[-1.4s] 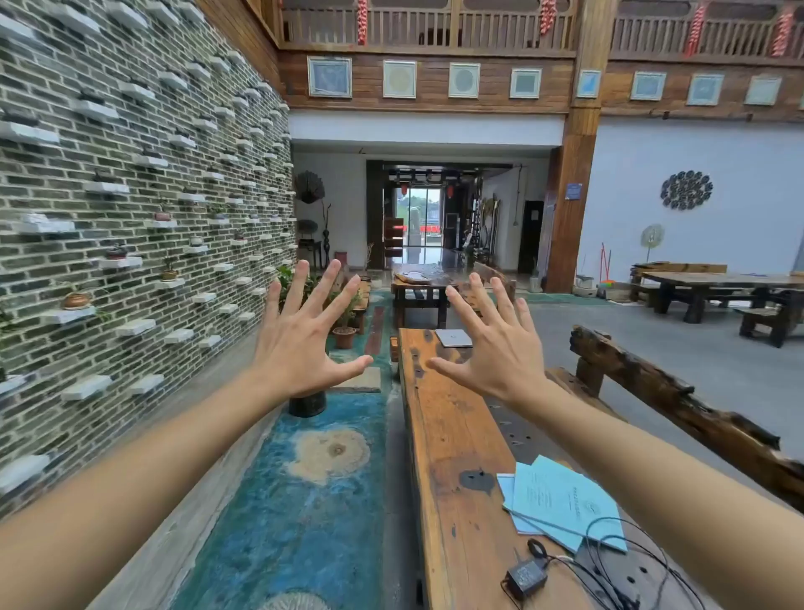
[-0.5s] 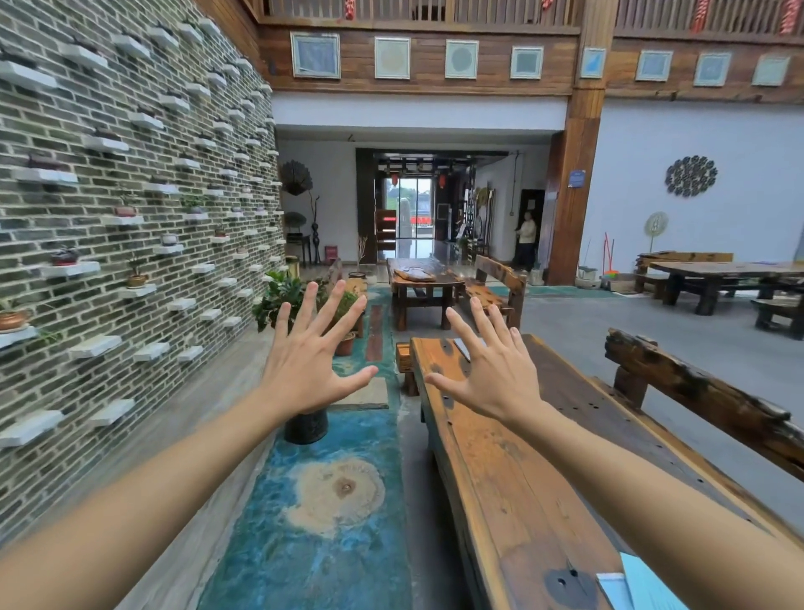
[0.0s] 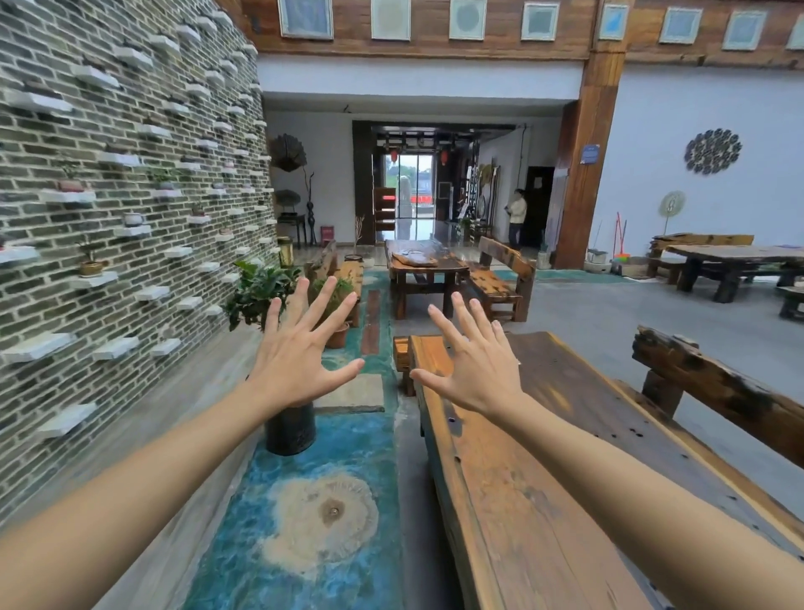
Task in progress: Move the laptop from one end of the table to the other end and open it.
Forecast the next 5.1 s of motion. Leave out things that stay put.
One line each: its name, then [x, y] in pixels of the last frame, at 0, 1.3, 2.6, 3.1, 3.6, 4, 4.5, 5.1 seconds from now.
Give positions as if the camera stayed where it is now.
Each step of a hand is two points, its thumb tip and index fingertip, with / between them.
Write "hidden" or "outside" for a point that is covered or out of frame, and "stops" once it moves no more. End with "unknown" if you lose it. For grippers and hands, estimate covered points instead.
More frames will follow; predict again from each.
silver HP laptop: [476, 348] [476, 348] [488, 351] [488, 359] [488, 357] [484, 359] [470, 353] [459, 366]
left hand: [363, 361]/[352, 292] [397, 294]/[395, 278] [465, 331]/[468, 334] [470, 335]/[475, 338] [475, 334]/[479, 339] [467, 336]/[475, 338] [455, 330]/[463, 332] [453, 340]/[463, 341]
right hand: [412, 366]/[435, 301] [422, 298]/[438, 283] [483, 346]/[503, 359] [494, 354]/[503, 370] [503, 359]/[500, 360] [489, 359]/[498, 366] [470, 354]/[482, 360] [447, 369]/[458, 377]

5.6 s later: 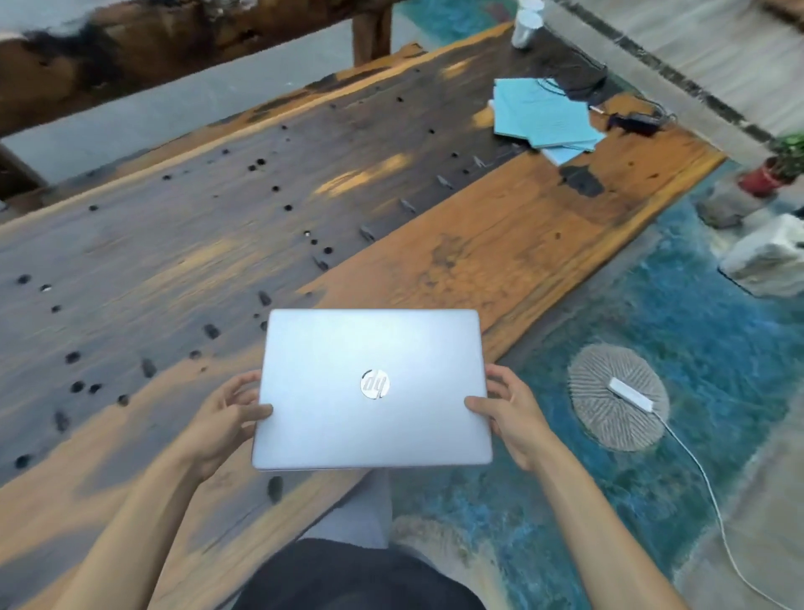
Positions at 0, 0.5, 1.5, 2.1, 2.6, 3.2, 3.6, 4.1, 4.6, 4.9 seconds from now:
silver HP laptop: [373, 386] [438, 296] [467, 219] [463, 219] [463, 221] [464, 218] [468, 207] stops
left hand: [267, 415]/[269, 382] [360, 311]/[358, 288] [423, 253]/[405, 251] [428, 253]/[411, 246] [426, 255]/[409, 249] [433, 255]/[413, 245] [473, 258]/[431, 248] [501, 252]/[449, 266] [485, 258]/[443, 271] [487, 261]/[444, 272]
right hand: [467, 403]/[476, 372] [515, 307]/[520, 283] [521, 194]/[514, 182] [512, 192]/[504, 184] [515, 196]/[504, 190] [513, 192]/[505, 186] [506, 199]/[491, 173] [501, 244]/[462, 222] [504, 240]/[463, 229] [506, 234]/[465, 228]

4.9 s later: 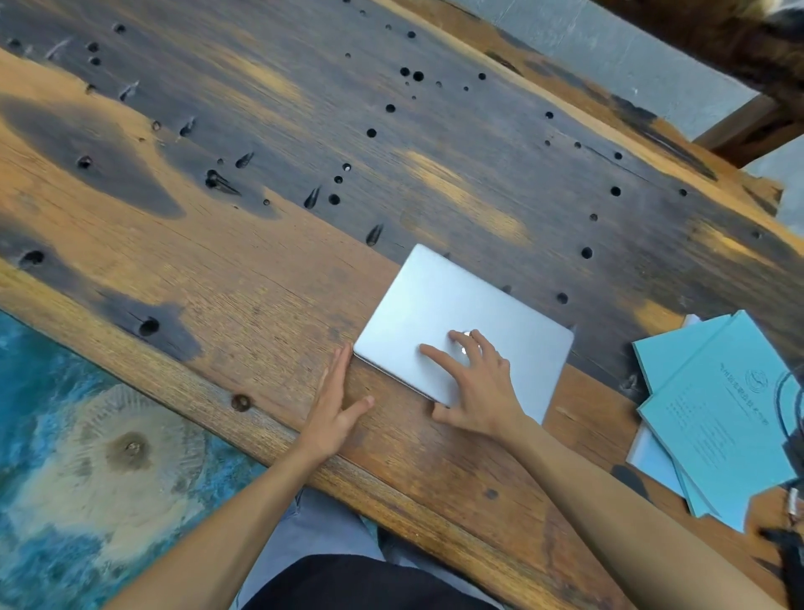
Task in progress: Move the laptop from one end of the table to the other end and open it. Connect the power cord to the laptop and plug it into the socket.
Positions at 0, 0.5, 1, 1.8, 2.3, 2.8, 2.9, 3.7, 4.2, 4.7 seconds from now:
silver HP laptop: [465, 341] [469, 344] [454, 343] [479, 308] [483, 304] [468, 296] stops
left hand: [374, 395]/[348, 344] [382, 402]/[367, 351] [399, 402]/[404, 351] [400, 407]/[415, 357] [397, 410]/[414, 358] [404, 402]/[411, 356] [405, 403]/[416, 358] [572, 513]/[601, 455] [710, 605]/[731, 535] outside
right hand: [436, 410]/[425, 350] [470, 393]/[460, 360] [523, 323]/[518, 306] [576, 216]/[597, 179] [581, 203]/[598, 170] [594, 288]/[629, 246] [592, 330]/[638, 291] outside outside outside

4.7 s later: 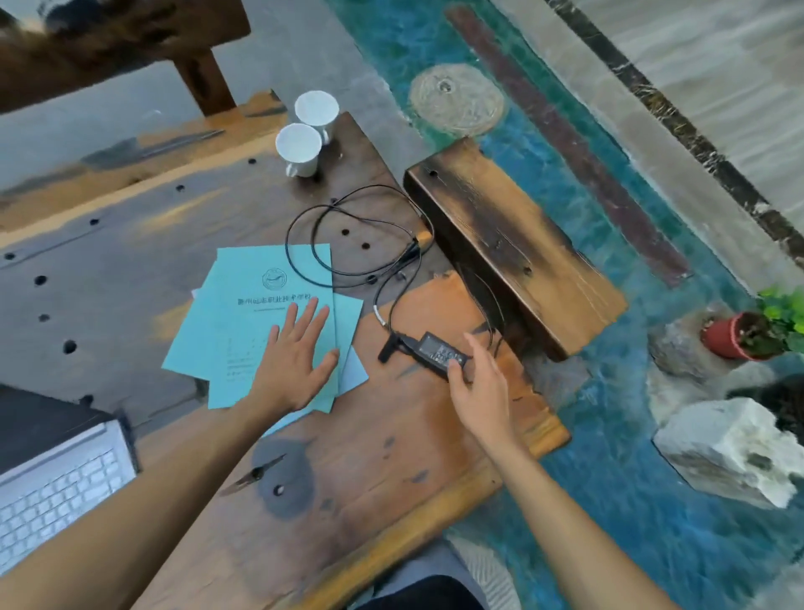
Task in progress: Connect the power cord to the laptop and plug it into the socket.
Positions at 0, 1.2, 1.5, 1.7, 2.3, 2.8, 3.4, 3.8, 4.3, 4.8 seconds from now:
black power cord with adapter: [441, 355] [441, 371] [442, 367] [444, 369] [440, 377] [440, 358] [425, 360] [399, 385] [424, 368] [431, 361]
left hand: [335, 349]/[323, 307] [280, 236]/[298, 233] [323, 243]/[334, 230] [372, 247]/[369, 239] [412, 260]/[410, 246] [327, 294]/[325, 282] [92, 448]/[115, 449] outside [33, 375]/[43, 360] [154, 267]/[169, 240]
right hand: [454, 363]/[464, 338] [399, 244]/[416, 237] [417, 242]/[430, 231] [442, 238]/[452, 240] [479, 250]/[491, 249] [466, 226]/[468, 225] [355, 246]/[360, 243] [300, 237]/[308, 231] [362, 229]/[370, 223] [454, 206]/[451, 207]

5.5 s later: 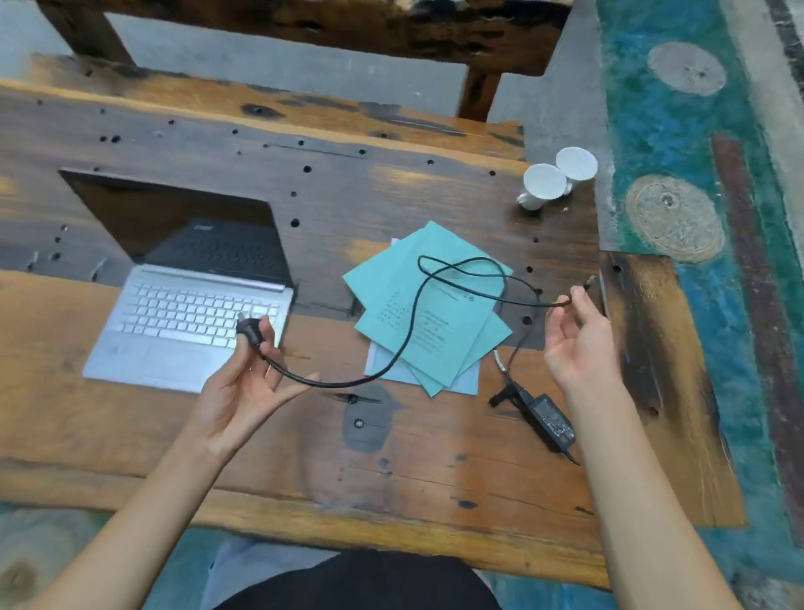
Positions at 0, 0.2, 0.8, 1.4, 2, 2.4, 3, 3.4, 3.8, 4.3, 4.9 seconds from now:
black power cord with adapter: [550, 423] [499, 408] [459, 388] [503, 378] [512, 378] [509, 376] [509, 375] [515, 379] [511, 377] [513, 383] [471, 388]
left hand: [250, 336]/[269, 317] [178, 364]/[200, 347] [120, 342]/[141, 340] [235, 294]/[245, 289] [250, 303]/[246, 289] [254, 308]/[248, 289] [254, 309]/[248, 290] [256, 305]/[252, 290] [257, 306]/[260, 306] [257, 305]/[257, 302] [249, 339]/[250, 348]
right hand: [574, 290]/[570, 290] [487, 266]/[487, 265] [287, 270]/[294, 266] [304, 309]/[312, 306] [304, 307]/[312, 303] [303, 305]/[311, 302] [302, 304]/[311, 301] [295, 305]/[308, 300] [289, 318]/[307, 300] [285, 317]/[309, 301] [242, 361]/[244, 349]

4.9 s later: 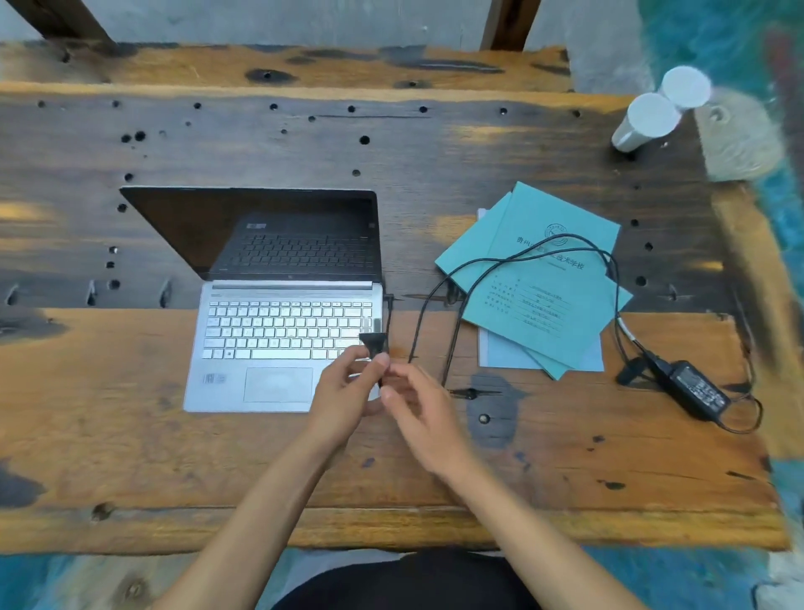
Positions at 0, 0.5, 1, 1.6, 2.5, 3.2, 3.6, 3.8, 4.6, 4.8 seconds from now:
black power cord with adapter: [695, 390] [744, 414] [781, 414] [765, 402] [720, 397] [794, 441] outside outside outside outside
left hand: [385, 358]/[381, 366] [498, 368]/[511, 354] [616, 415]/[604, 414] [635, 350]/[631, 349] [692, 397]/[715, 374] outside outside outside outside outside
right hand: [386, 386]/[378, 369] [506, 365]/[507, 350] outside outside outside outside outside outside outside outside

